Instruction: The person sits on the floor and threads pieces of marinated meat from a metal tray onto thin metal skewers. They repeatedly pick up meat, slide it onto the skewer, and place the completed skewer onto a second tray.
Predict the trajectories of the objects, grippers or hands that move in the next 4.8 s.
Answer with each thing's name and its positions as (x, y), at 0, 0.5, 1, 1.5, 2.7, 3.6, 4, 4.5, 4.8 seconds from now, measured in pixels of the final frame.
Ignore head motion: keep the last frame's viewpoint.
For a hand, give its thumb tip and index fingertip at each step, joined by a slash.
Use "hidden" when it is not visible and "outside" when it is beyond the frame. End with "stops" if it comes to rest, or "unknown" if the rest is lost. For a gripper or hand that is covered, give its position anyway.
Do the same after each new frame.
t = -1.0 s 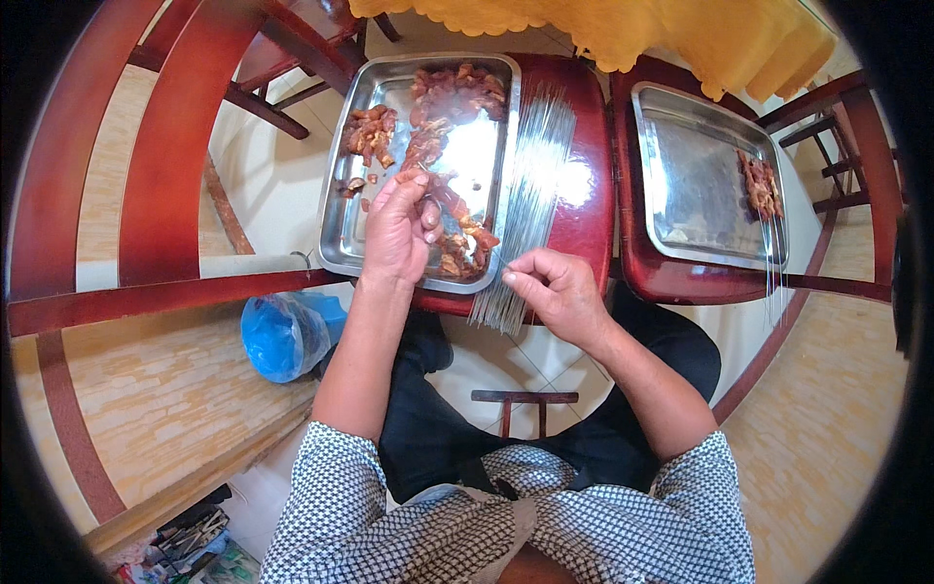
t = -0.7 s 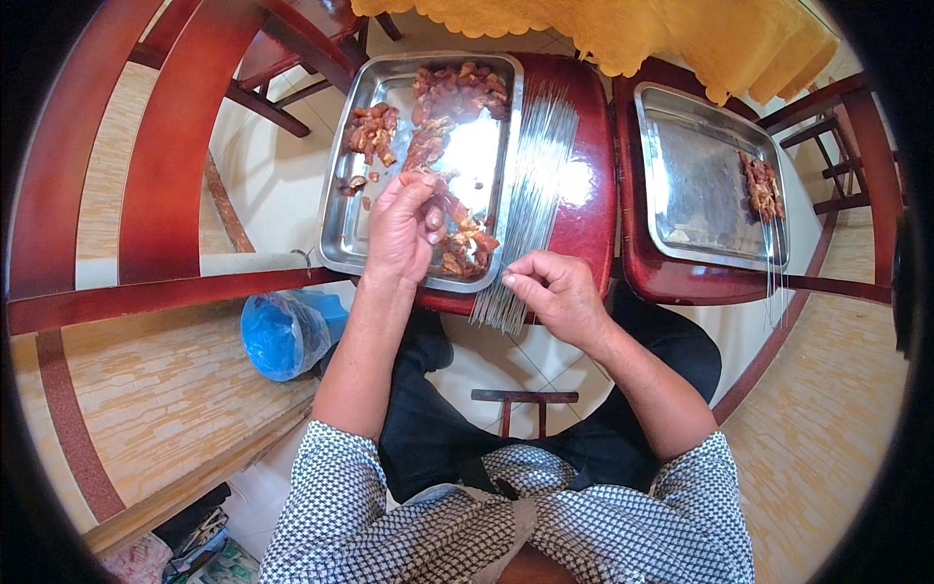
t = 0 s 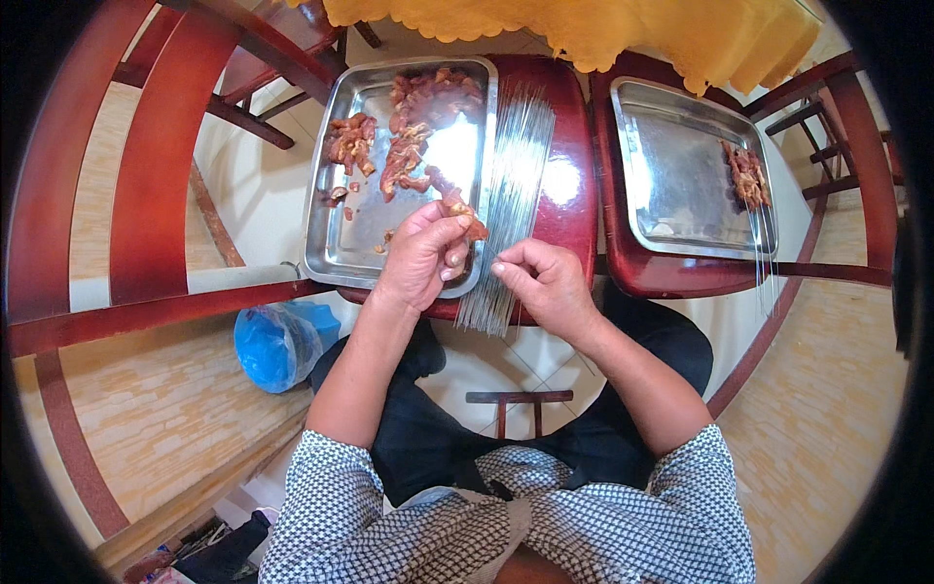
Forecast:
metal skewer with meat pieces: (471, 228) (477, 226) (464, 220) (457, 221) (543, 169) (744, 200) (745, 190) (750, 200) (750, 200)
left hand: (459, 215)/(463, 211) (470, 227)/(477, 227) (456, 213)/(461, 216) (425, 194)/(427, 196) (355, 183)/(372, 177) (361, 180)/(366, 183) (362, 183)/(367, 184) (365, 181)/(372, 182) (366, 180)/(373, 178)
right hand: (500, 266)/(500, 266) (500, 264)/(506, 267) (500, 274)/(510, 275) (499, 277)/(512, 282) (573, 227)/(557, 239) (754, 222)/(755, 225) (755, 218)/(757, 217) (671, 227)/(671, 228) (628, 223)/(623, 226)

